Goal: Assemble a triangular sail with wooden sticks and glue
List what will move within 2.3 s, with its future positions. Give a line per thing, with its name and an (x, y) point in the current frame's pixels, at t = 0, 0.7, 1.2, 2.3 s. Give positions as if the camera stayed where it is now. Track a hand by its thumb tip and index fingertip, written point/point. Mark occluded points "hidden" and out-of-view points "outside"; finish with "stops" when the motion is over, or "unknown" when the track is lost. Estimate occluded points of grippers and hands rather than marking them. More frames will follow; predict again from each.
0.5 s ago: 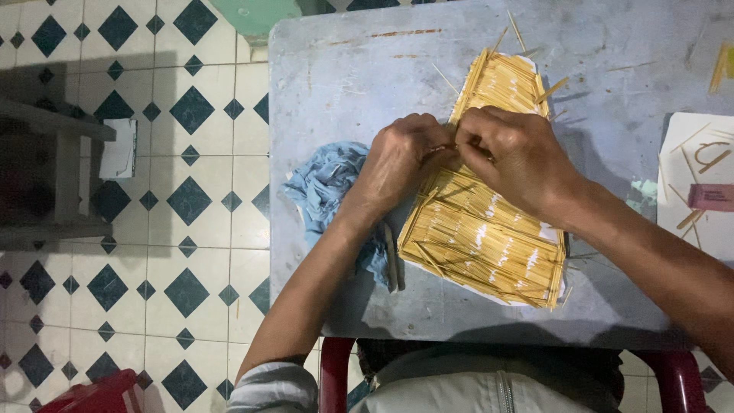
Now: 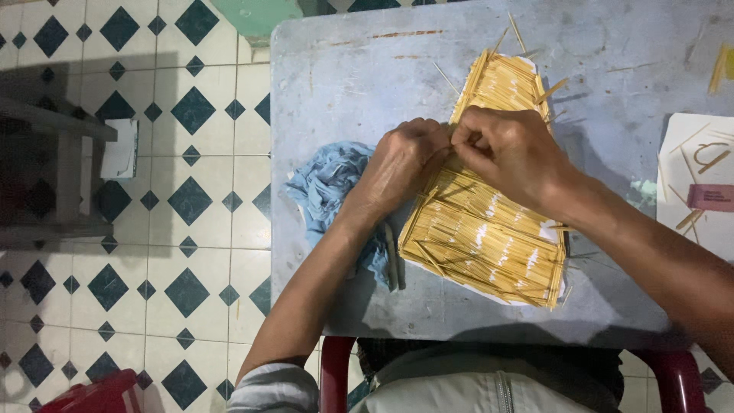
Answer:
thin wooden stick: (451, 146) (449, 149) (448, 151) (533, 126)
left hand: (452, 150)/(452, 150) (446, 152)/(440, 154) (455, 158)/(447, 152) (444, 77)/(440, 74)
right hand: (460, 148)/(463, 155) (458, 154)/(464, 158) (465, 167)/(452, 150) (557, 140)/(546, 122)

